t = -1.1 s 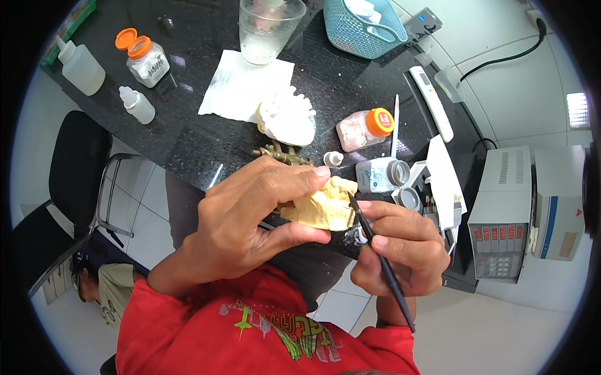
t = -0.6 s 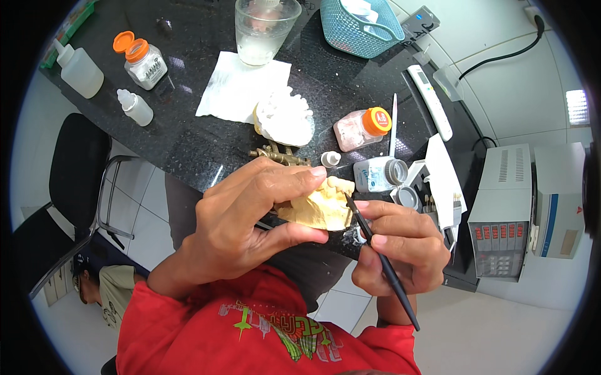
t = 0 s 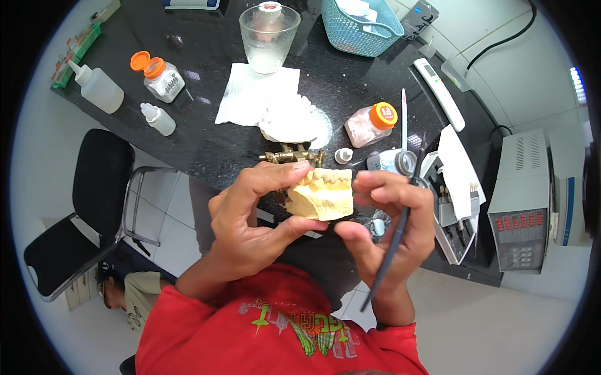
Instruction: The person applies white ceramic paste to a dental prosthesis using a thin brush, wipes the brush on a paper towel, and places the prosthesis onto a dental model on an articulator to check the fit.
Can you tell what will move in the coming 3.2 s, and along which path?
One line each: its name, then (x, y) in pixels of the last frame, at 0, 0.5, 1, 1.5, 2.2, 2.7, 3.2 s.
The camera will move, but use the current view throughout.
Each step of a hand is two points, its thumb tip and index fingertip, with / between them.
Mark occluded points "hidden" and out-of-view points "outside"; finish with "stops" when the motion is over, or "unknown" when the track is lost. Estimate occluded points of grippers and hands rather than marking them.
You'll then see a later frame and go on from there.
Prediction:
thin black brush: (396, 236) (387, 237) (377, 243) (412, 251) (392, 217) (405, 211) (410, 220)
yellow dental model on articulator: (321, 196) (329, 201) (324, 204) stops
ceramic dental prosthesis: (328, 175) (330, 183) (325, 187) (320, 190) (318, 194) (322, 190) (323, 190)
left hand: (320, 225)/(295, 170) (327, 233)/(299, 173) (308, 185)/(305, 171) (302, 194)/(303, 178) (306, 197)/(309, 181) stops
right hand: (327, 226)/(378, 194) (326, 222)/(373, 196) (321, 221)/(365, 199) (387, 200)/(388, 186) (336, 195)/(346, 180) (359, 177)/(356, 161) (350, 184)/(346, 171)

